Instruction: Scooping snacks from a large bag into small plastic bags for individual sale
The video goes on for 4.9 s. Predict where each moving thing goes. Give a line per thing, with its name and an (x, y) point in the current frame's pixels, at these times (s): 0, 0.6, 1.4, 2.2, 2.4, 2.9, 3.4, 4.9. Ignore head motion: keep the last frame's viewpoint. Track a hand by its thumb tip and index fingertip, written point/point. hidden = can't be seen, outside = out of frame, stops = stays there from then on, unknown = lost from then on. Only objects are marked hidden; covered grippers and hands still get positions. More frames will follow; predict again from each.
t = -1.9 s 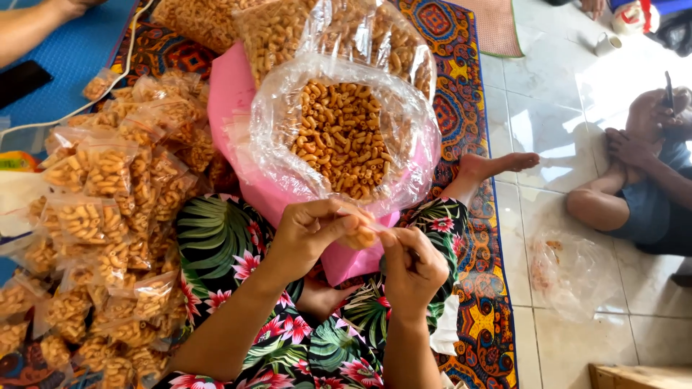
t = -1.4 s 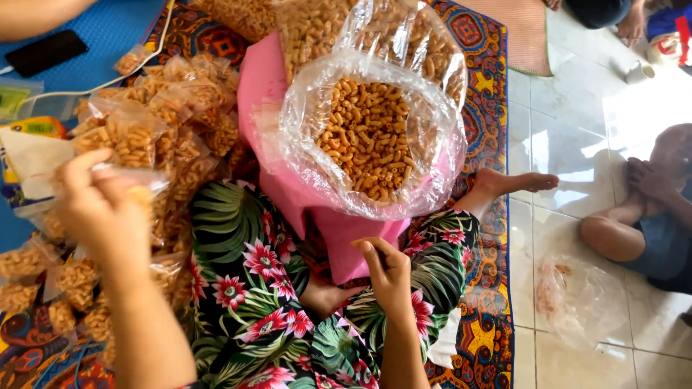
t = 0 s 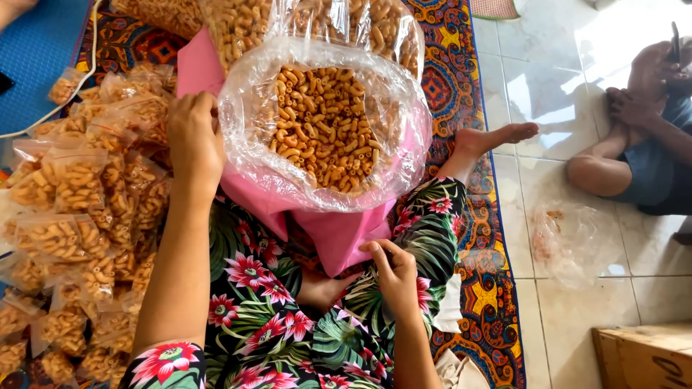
small clear zip bag: (220, 113) (187, 120) (340, 232) (354, 224) (353, 222) (288, 193) (290, 138) (312, 117)
metal spoon: hidden hidden hidden hidden hidden (396, 157) (351, 140) (393, 159)
left hand: (218, 119)/(217, 112) (183, 106)/(180, 104) (343, 239)/(341, 229) (351, 270)/(364, 251) (332, 241)/(339, 232) (277, 193)/(283, 185) (270, 139)/(264, 133) (311, 95)/(310, 94)
right hand: (373, 246)/(360, 252) (374, 244)/(362, 250) (363, 238)/(357, 234) (366, 219)/(369, 217) (371, 198)/(372, 205) (452, 148)/(429, 153) (385, 148)/(373, 146) (475, 141)/(447, 149)

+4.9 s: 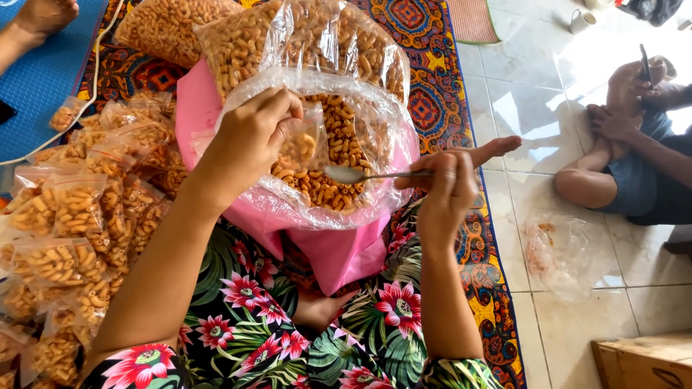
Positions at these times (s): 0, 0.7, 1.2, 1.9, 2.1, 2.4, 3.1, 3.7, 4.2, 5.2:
small clear zip bag: (302, 138) (290, 130) (306, 157) (312, 159) (319, 157) (316, 152) (279, 141) (298, 158) (303, 163) (314, 163)
metal spoon: (378, 175) (341, 161) (376, 132) (363, 123) (362, 144) (366, 127) (338, 163) (373, 144) (358, 130) (347, 152)
left hand: (300, 118)/(298, 117) (285, 122)/(282, 125) (304, 149)/(302, 149) (313, 154)/(311, 153) (319, 151)/(319, 152) (310, 144)/(313, 147) (271, 125)/(268, 126) (295, 146)/(295, 148) (304, 150)/(304, 149) (317, 159)/(320, 164)
right hand: (453, 156)/(428, 164) (376, 165)/(361, 168) (443, 150)/(421, 150) (433, 136)/(408, 133) (403, 139)/(386, 141) (451, 150)/(420, 148) (380, 162)/(365, 167) (436, 154)/(419, 154) (422, 141)/(399, 135) (386, 138)/(369, 143)

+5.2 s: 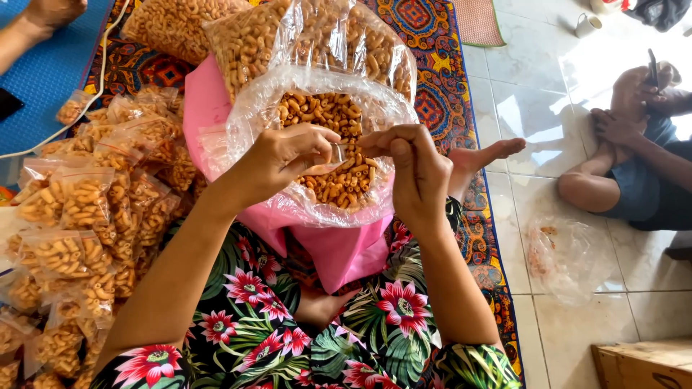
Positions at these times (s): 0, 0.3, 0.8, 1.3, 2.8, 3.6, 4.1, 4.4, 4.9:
small clear zip bag: (322, 160) (300, 150) (290, 147) (302, 151) (302, 143) (297, 147) (315, 162) (313, 159) (296, 146)
metal spoon: (357, 150) (394, 137) (344, 151) (366, 132) (395, 131) (354, 149) (389, 134) (367, 132) (388, 153)
left hand: (326, 156)/(328, 161) (297, 135)/(299, 139) (285, 135)/(286, 139) (299, 134)/(302, 140) (296, 132)/(300, 136) (292, 127)/(293, 131) (316, 147)/(320, 149) (313, 146)/(315, 149) (286, 124)/(292, 129)
right hand: (397, 137)/(379, 142) (487, 140)/(456, 135) (385, 159)/(368, 163) (418, 147)/(400, 146) (487, 131)/(450, 130) (401, 156)/(381, 156) (463, 144)/(435, 141) (431, 147)/(406, 143) (453, 148)/(423, 149)

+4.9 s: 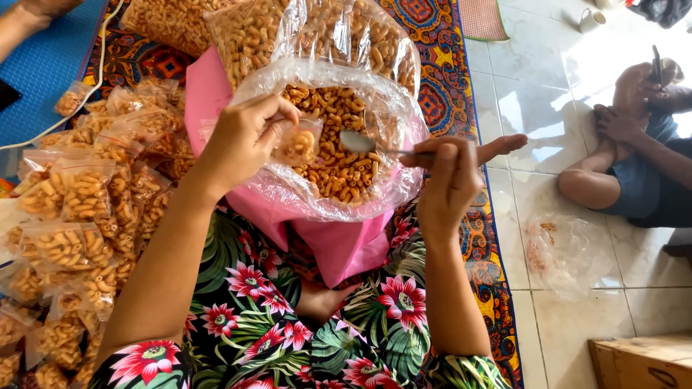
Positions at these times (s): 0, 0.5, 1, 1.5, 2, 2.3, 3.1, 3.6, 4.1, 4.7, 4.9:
small clear zip bag: (296, 143) (289, 137) (306, 146) (311, 149) (329, 155) (351, 174) (362, 209) (356, 226) (331, 285) (107, 269) hidden
metal spoon: (389, 150) (346, 148) (376, 134) (371, 125) (435, 156) hidden hidden hidden hidden (364, 293) (369, 294)
left hand: (286, 120)/(292, 125) (278, 113)/(281, 118) (303, 127)/(308, 130) (310, 131)/(316, 133) (311, 122)/(314, 123) (344, 148)/(349, 150) (353, 199)/(355, 191) (374, 238)/(371, 229) (329, 273)/(330, 268) (87, 270)/(91, 257) (107, 258)/(94, 242)
right hand: (455, 147)/(425, 147) (384, 155)/(367, 159) (442, 154)/(420, 153) (439, 136)/(409, 131) (544, 163)/(486, 160) (376, 172)/(380, 160) (404, 194)/(395, 198) (375, 232)/(377, 236) (369, 272)/(371, 274) (365, 255)/(356, 258) (370, 253)/(361, 256)

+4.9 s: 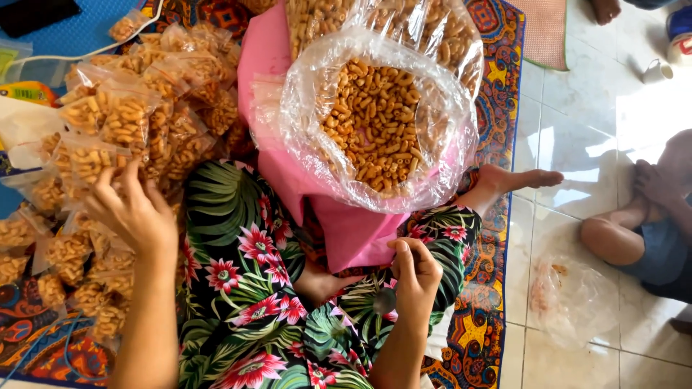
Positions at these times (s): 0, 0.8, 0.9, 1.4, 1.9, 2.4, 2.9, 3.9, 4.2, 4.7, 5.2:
small clear zip bag: hidden hidden hidden (271, 90) (258, 95) (358, 188) (387, 208) (340, 195) (343, 189) (345, 169) (349, 130)
metal spoon: (390, 284) (403, 289) (402, 288) (407, 282) (411, 273) hidden hidden (429, 98) (423, 106) (414, 117) (422, 153)
left hand: (147, 183)/(140, 164) (266, 92)/(264, 86) (264, 91)/(261, 87) (279, 92)/(273, 96) (245, 73)/(251, 62) (351, 191)/(348, 187) (375, 214)/(389, 206) (337, 193)/(341, 189) (341, 194)/(350, 195) (340, 167)/(345, 165) (348, 108)/(351, 114)
right hand: (401, 245)/(390, 245) (419, 250)/(407, 252) (418, 250)/(405, 252) (420, 242)/(406, 247) (432, 234)/(411, 236) (421, 186)/(412, 186) (392, 206)/(405, 215) (445, 110)/(428, 96) (394, 114)/(384, 96) (424, 147)/(408, 142) (457, 170)/(434, 171)

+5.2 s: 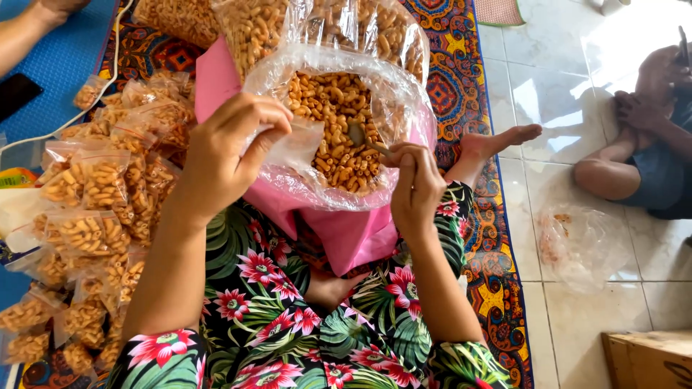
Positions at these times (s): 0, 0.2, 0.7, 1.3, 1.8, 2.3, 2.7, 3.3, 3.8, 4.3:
small clear zip bag: (294, 144) (302, 142) (329, 153) (336, 147) (313, 137) (320, 146) (331, 148) (335, 145) (309, 135) (306, 138)
metal spoon: (375, 146) (381, 143) (411, 120) (388, 121) (380, 157) (391, 138) (389, 114) (381, 123) (383, 148) (362, 129)
left hand: (286, 123)/(291, 128) (295, 117)/(300, 123) (334, 134)/(338, 134) (340, 133)/(341, 135) (308, 128)/(310, 125) (312, 132)/(316, 131) (327, 134)/(329, 132) (340, 130)/(340, 129) (302, 123)/(303, 125) (302, 124)/(303, 125)
right hand: (412, 153)/(392, 159) (426, 150)/(405, 153) (501, 123)/(472, 130) (446, 117)/(420, 128) (419, 151)/(404, 163) (452, 147)/(435, 148) (459, 120)/(440, 115) (450, 123)/(418, 123) (425, 148)/(405, 155) (408, 138)/(392, 141)

